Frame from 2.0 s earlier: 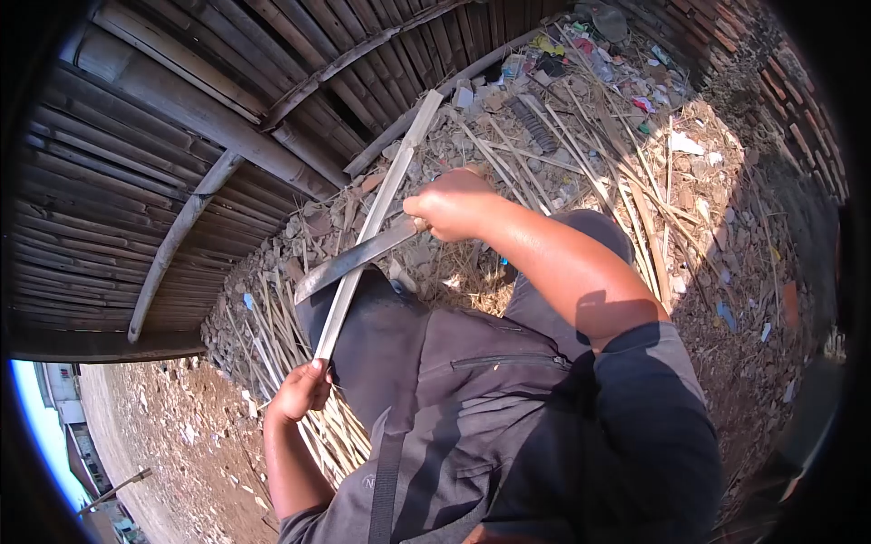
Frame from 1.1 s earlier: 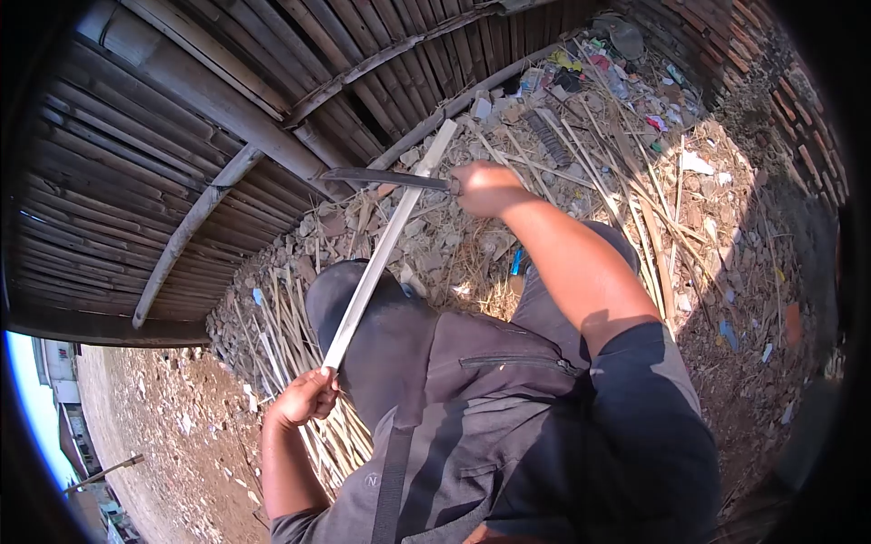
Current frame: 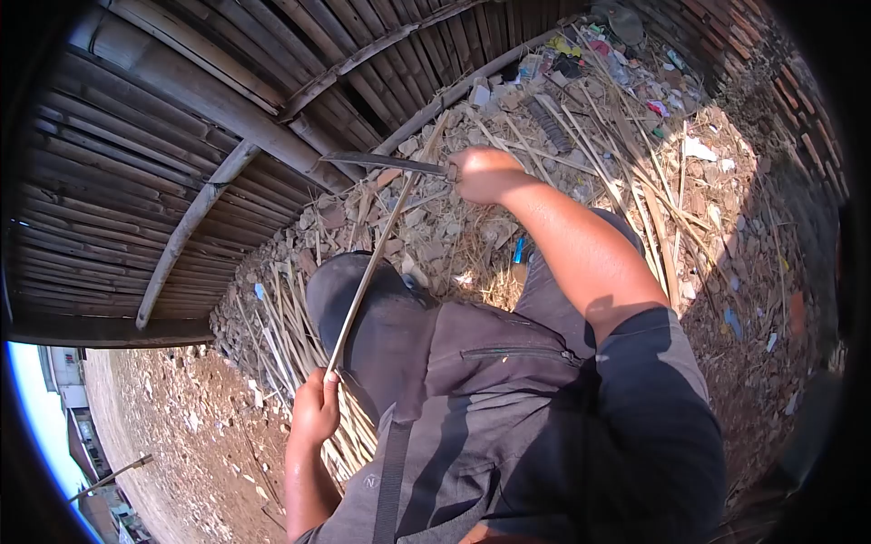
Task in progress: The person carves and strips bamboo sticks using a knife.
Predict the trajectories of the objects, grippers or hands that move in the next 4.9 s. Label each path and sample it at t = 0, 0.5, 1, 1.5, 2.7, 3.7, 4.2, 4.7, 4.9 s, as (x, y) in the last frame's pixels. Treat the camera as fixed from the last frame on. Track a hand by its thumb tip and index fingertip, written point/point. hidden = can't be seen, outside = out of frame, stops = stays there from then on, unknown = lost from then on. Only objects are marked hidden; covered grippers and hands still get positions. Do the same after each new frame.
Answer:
long metal knife: (408, 165) (416, 159) (413, 170) (471, 90) (408, 170) (390, 205) (428, 132) (407, 115) (378, 249)
flat bamboo strip: (381, 245) (384, 240) (386, 240) (376, 229) (371, 238) (375, 260) (379, 236) (357, 232) (374, 234)
left hand: (332, 373)/(331, 383) (335, 368)/(333, 373) (334, 366)/(331, 370) (329, 372)/(330, 380) (315, 363)/(324, 386) (328, 370)/(321, 381) (332, 369)/(327, 375) (320, 368)/(318, 379) (333, 362)/(329, 374)
right hand: (462, 190)/(451, 175) (472, 180)/(462, 166) (480, 180)/(463, 170) (507, 136)/(508, 123) (466, 187)/(452, 169) (462, 196)/(445, 189) (490, 166)/(482, 153) (471, 159)/(464, 137) (443, 232)/(427, 224)

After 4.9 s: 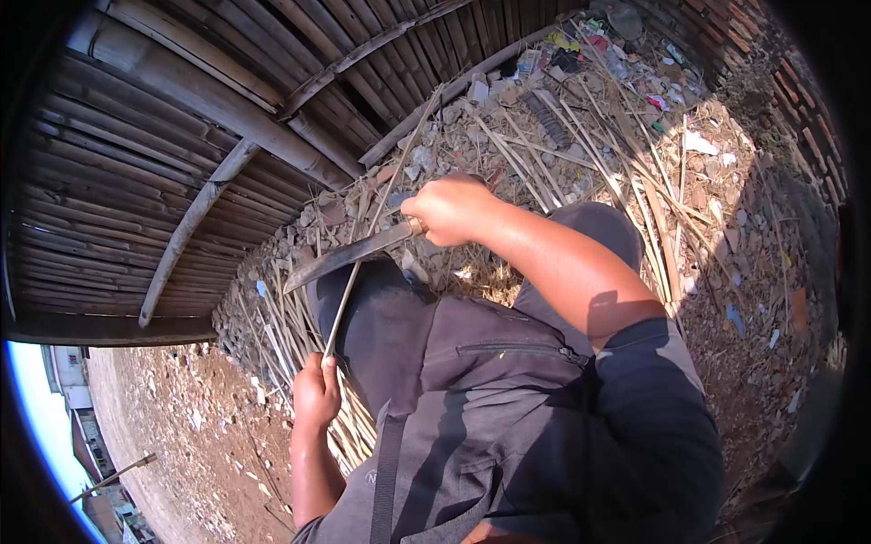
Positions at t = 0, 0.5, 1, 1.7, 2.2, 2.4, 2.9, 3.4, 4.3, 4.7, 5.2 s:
long metal knife: (374, 243) (372, 228) (376, 229) (455, 104) (411, 90) (364, 254) (368, 259) (366, 242) (405, 135) (397, 175) (400, 170)
flat bamboo strip: (372, 228) (374, 230) (373, 228) (368, 245) (362, 224) (368, 223) (368, 229) (375, 225) (362, 231) (352, 252) (368, 249)
left hand: (331, 356)/(327, 368) (332, 355)/(327, 366) (332, 353)/(328, 367) (323, 357)/(318, 371) (327, 363)/(328, 377) (330, 355)/(328, 369) (330, 355)/(328, 370) (330, 353)/(325, 369) (322, 362)/(326, 378) (315, 376)/(332, 398) (318, 374)/(338, 394)
right hand: (438, 226)/(423, 218) (446, 218)/(431, 206) (447, 218)/(437, 208) (485, 146)/(487, 132) (459, 148)/(454, 128) (427, 237)/(414, 229) (432, 236)/(421, 231) (429, 234)/(420, 226) (452, 170)/(453, 151) (454, 189)/(442, 174) (460, 181)/(447, 167)

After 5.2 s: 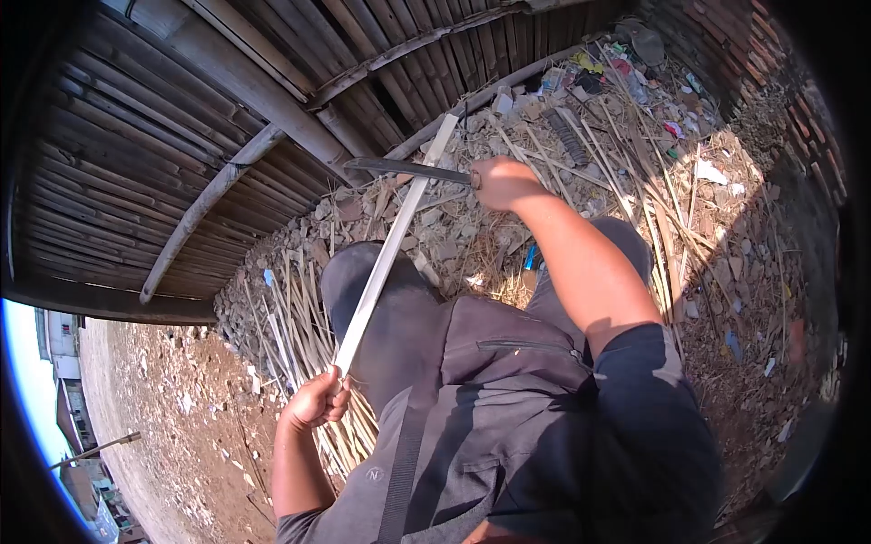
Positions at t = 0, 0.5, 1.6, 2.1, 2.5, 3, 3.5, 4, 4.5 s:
long metal knife: (429, 171) (439, 170) (400, 182) (417, 182) (426, 183) (422, 179) (425, 177) (418, 206) (400, 242)
flat bamboo strip: (391, 245) (402, 248) (374, 230) (379, 234) (384, 237) (390, 236) (385, 234) (381, 236) (385, 228)
left hand: (328, 365)/(346, 387) (329, 361)/(354, 375) (357, 367)/(339, 364) (336, 353)/(326, 350) (337, 351)/(328, 361) stops
right hand: (487, 188)/(475, 173) (493, 184)/(481, 171) (452, 211)/(446, 191) (478, 198)/(467, 184) (478, 197)/(466, 189) (483, 192)/(470, 185) (486, 192)/(472, 176) (481, 212)/(467, 204) (463, 232)/(450, 227)

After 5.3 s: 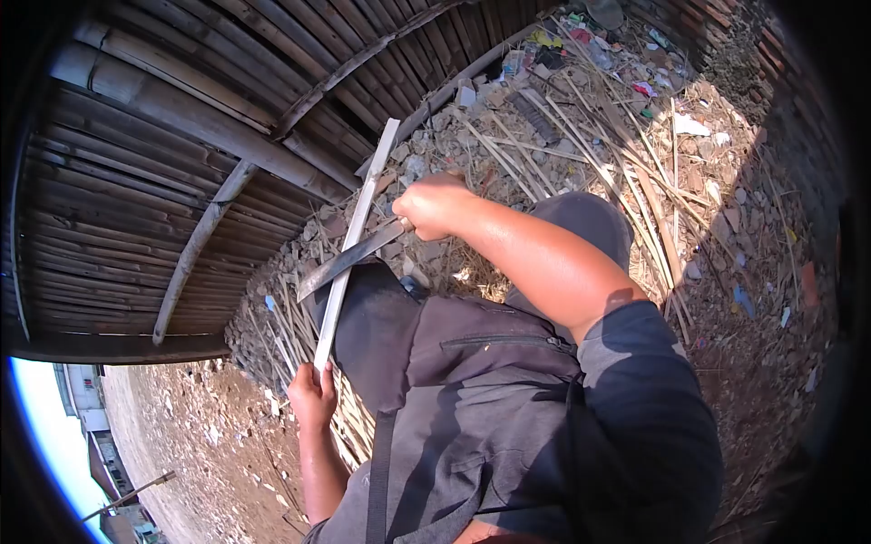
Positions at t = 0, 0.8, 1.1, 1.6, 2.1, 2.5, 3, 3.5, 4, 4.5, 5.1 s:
long metal knife: (367, 246) (373, 201) (370, 217) (376, 206) (367, 222) (363, 236) (363, 207) (352, 209) (378, 189) (382, 162) (362, 254)
left hand: (327, 363)/(317, 381) (315, 364)/(309, 382) (314, 368)/(309, 384) (318, 366)/(311, 383) (319, 361)/(313, 378) (323, 357)/(318, 374) (322, 358)/(320, 372) (340, 356)/(336, 367) (332, 353)/(334, 373) (332, 349)/(333, 368) (336, 349)/(339, 367)
right hand: (427, 221)/(415, 215) (433, 201)/(426, 197) (435, 211)/(426, 203) (436, 206)/(429, 200) (426, 216)/(418, 210) (411, 215)/(408, 211) (422, 210)/(402, 199) (403, 232)/(403, 212) (434, 208)/(430, 203) (436, 197)/(431, 183) (424, 226)/(414, 219)

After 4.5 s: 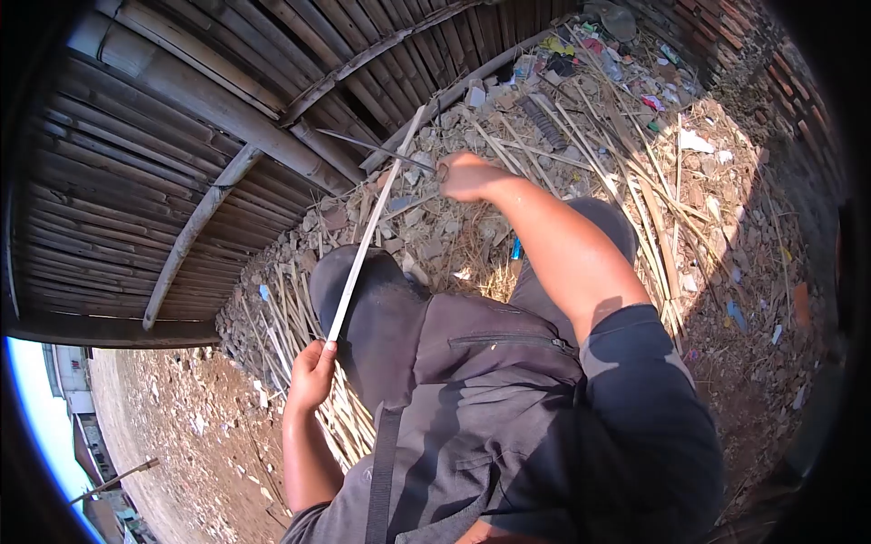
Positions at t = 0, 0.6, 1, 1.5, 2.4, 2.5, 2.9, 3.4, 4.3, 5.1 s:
long metal knife: (395, 155) (370, 247) (368, 249) (373, 258) (372, 252) (420, 123) (369, 237) (378, 238) (399, 136) (414, 180)
flat bamboo strip: (369, 228) (368, 226) (373, 222) (376, 220) (376, 224) (362, 237) (368, 220) (371, 228) (355, 237) (447, 202)
left hand: (332, 343)/(332, 362) (337, 343)/(338, 361) (340, 354)/(340, 371) (342, 355)/(339, 373) (341, 363)/(334, 381) (334, 367)/(325, 385) (336, 364)/(333, 381) (333, 364)/(328, 380) (328, 374)/(330, 390) (357, 250)/(333, 245)
right hand: (447, 194)/(441, 180) (436, 222)/(425, 215) (443, 235)/(428, 227) (447, 238)/(435, 228) (446, 216)/(439, 203) (476, 166)/(470, 152) (446, 222)/(434, 209) (454, 214)/(446, 204) (453, 176)/(450, 156) (479, 198)/(460, 175)

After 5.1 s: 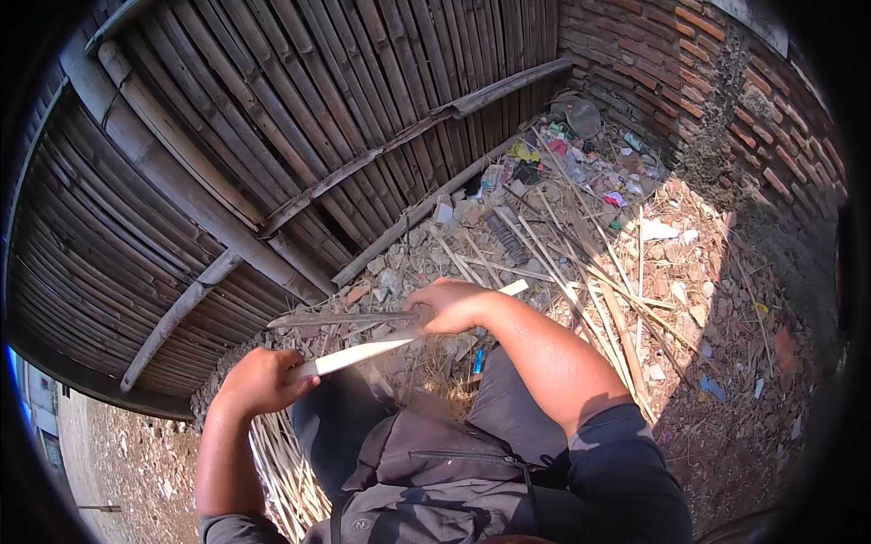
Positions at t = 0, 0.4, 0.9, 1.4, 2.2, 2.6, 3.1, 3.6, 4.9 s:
long metal knife: (367, 318) (381, 281) (421, 187) (464, 172) (344, 318) (358, 291) (359, 289) (337, 362) (329, 377)
flat bamboo strip: (395, 341) (377, 309) (376, 198) (415, 180) (326, 359) (324, 358) (320, 359) (321, 365) (320, 371)
left hand: (315, 381)/(296, 373) (286, 326)/(279, 292) (410, 347)/(379, 304) (390, 318)/(400, 322) (296, 455)/(299, 474) (293, 445)/(303, 471) (289, 449)/(297, 472) (291, 461)/(299, 484) (293, 462)/(305, 482)
right hand: (425, 336)/(410, 312) (434, 319)/(426, 299) (402, 270)/(410, 258) (423, 230)/(429, 226) (394, 337)/(389, 326) (403, 312)/(398, 299) (404, 307)/(399, 291) (386, 341)/(379, 326) (378, 353)/(371, 345)

